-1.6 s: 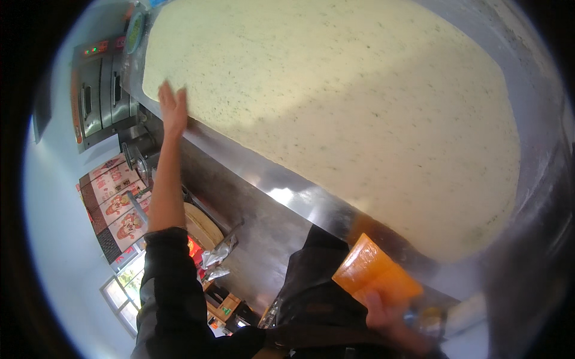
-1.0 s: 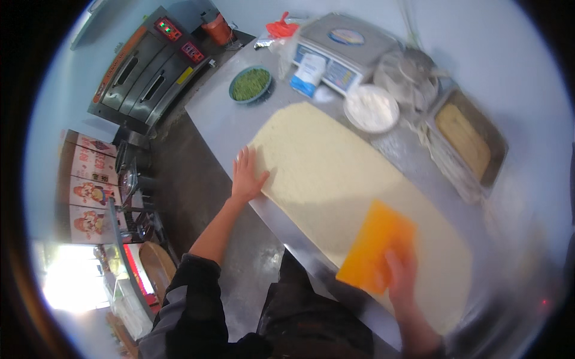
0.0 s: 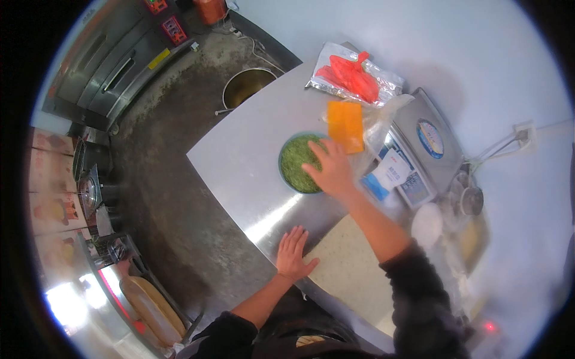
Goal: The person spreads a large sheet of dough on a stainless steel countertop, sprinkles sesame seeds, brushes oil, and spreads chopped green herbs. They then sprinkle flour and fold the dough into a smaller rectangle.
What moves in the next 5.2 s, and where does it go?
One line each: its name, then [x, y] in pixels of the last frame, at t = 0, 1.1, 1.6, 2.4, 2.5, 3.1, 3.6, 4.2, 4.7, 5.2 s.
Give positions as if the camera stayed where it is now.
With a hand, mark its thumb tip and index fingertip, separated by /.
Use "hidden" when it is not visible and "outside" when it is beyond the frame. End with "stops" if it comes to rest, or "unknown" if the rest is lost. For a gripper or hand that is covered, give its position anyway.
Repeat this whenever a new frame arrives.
left hand: [315, 259]/[305, 232] [283, 183]/[274, 176] [327, 217]/[330, 204] [360, 205]/[367, 196] [361, 206]/[369, 197] [367, 208]/[372, 201] [365, 211]/[375, 205] [376, 249]/[393, 233] [403, 282]/[420, 262] [402, 299]/[419, 282]
right hand: [308, 163]/[313, 142] [311, 141]/[310, 146] [404, 261]/[396, 263] [417, 291]/[414, 287] [416, 295]/[412, 291] [404, 280]/[403, 276] [408, 279]/[406, 275] [424, 280]/[424, 277] [433, 302]/[434, 298] [436, 304]/[435, 299]

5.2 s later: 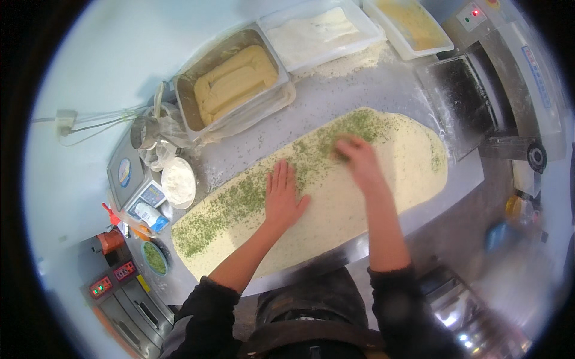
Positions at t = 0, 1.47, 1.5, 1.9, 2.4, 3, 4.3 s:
left hand: [307, 196]/[289, 165] [211, 267]/[193, 252] [213, 268]/[195, 253] [181, 272]/[173, 268] [176, 270]/[173, 266] [198, 258]/[192, 247] [338, 181]/[316, 152]
right hand: [341, 142]/[338, 135] [212, 244]/[207, 235] [203, 247]/[196, 239] [163, 262]/[153, 256] [153, 254]/[154, 245] [253, 233]/[253, 228] [416, 131]/[414, 123]

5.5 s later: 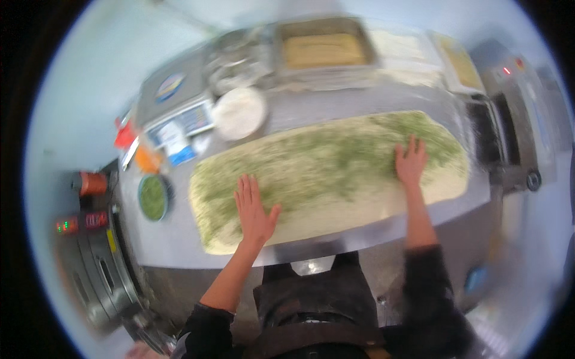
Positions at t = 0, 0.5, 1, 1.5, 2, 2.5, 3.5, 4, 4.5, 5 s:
left hand: [280, 205]/[255, 177] [165, 220]/[159, 221] [168, 215]/[169, 214] [184, 229]/[182, 224] [273, 215]/[250, 191] [251, 214]/[225, 197] [281, 206]/[258, 187] [395, 190]/[380, 161] [345, 197]/[314, 177] [262, 196]/[227, 196]
right hand: [399, 146]/[415, 135] [164, 202]/[152, 186] [155, 204]/[157, 197] [177, 193]/[177, 202] [374, 191]/[375, 185] [324, 204]/[324, 199] [400, 188]/[401, 180] [411, 181]/[408, 172] [364, 183]/[356, 167] [386, 179]/[385, 150]

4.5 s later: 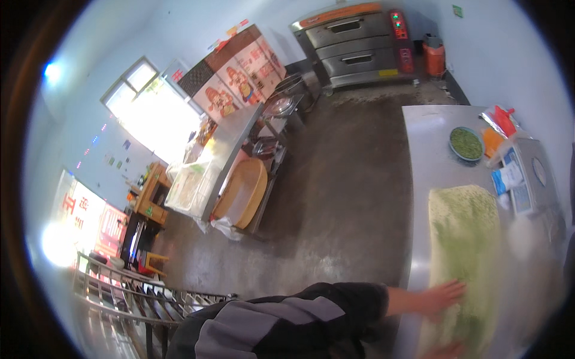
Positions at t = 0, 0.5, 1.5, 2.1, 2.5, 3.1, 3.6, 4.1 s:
left hand: [437, 323]/[463, 298] [460, 250]/[466, 218] [443, 356]/[468, 353] [469, 296]/[493, 276] [470, 270]/[488, 246] [447, 233]/[458, 204] [440, 241]/[456, 215] [454, 266]/[477, 251]
right hand: [441, 340]/[457, 334] [436, 358]/[458, 358] outside outside unknown

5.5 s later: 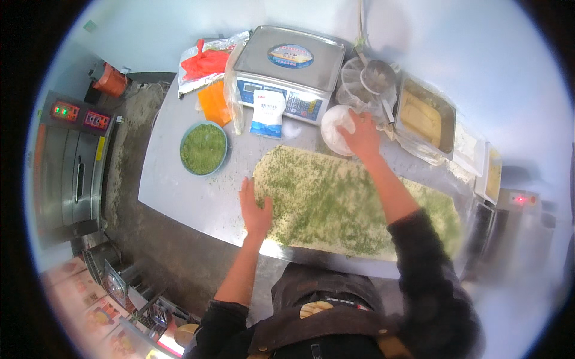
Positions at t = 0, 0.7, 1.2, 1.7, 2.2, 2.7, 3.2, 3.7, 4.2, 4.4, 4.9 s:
left hand: [267, 197]/[251, 181] [295, 189]/[280, 172] [262, 179]/[265, 173] [267, 162]/[277, 158] [248, 186]/[251, 179] [249, 196]/[248, 186] [279, 213]/[256, 194] unknown
right hand: [345, 128]/[350, 112] [350, 126]/[354, 120] [368, 165]/[367, 161] [331, 168]/[337, 161] [299, 183]/[302, 177] [349, 216]/[350, 211] [347, 194]/[348, 190] [389, 186]/[393, 187] [362, 152]/[365, 135] [328, 133]/[328, 113] [328, 126]/[330, 113]

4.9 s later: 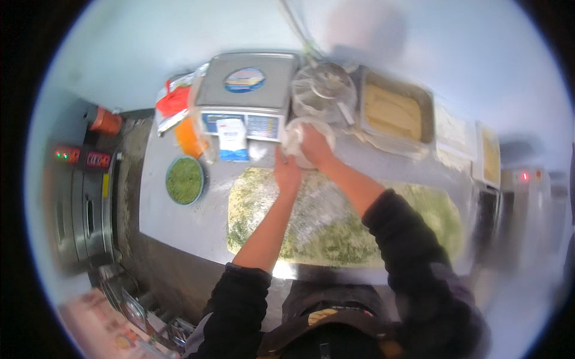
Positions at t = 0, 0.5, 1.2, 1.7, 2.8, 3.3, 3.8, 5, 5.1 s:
left hand: [291, 156]/[276, 143] [275, 181]/[277, 177] [301, 230]/[301, 227] [293, 242]/[295, 238] [280, 244]/[283, 238] [267, 245]/[269, 240] [254, 245]/[243, 226] [231, 216]/[235, 202] [220, 207]/[237, 198]
right hand: [299, 139]/[299, 126] [338, 195]/[335, 170] [427, 221]/[428, 212] [433, 221]/[432, 215] [429, 239]/[428, 234] [405, 249]/[405, 245] [357, 234]/[357, 229] [238, 221]/[240, 204] [235, 221]/[238, 202]

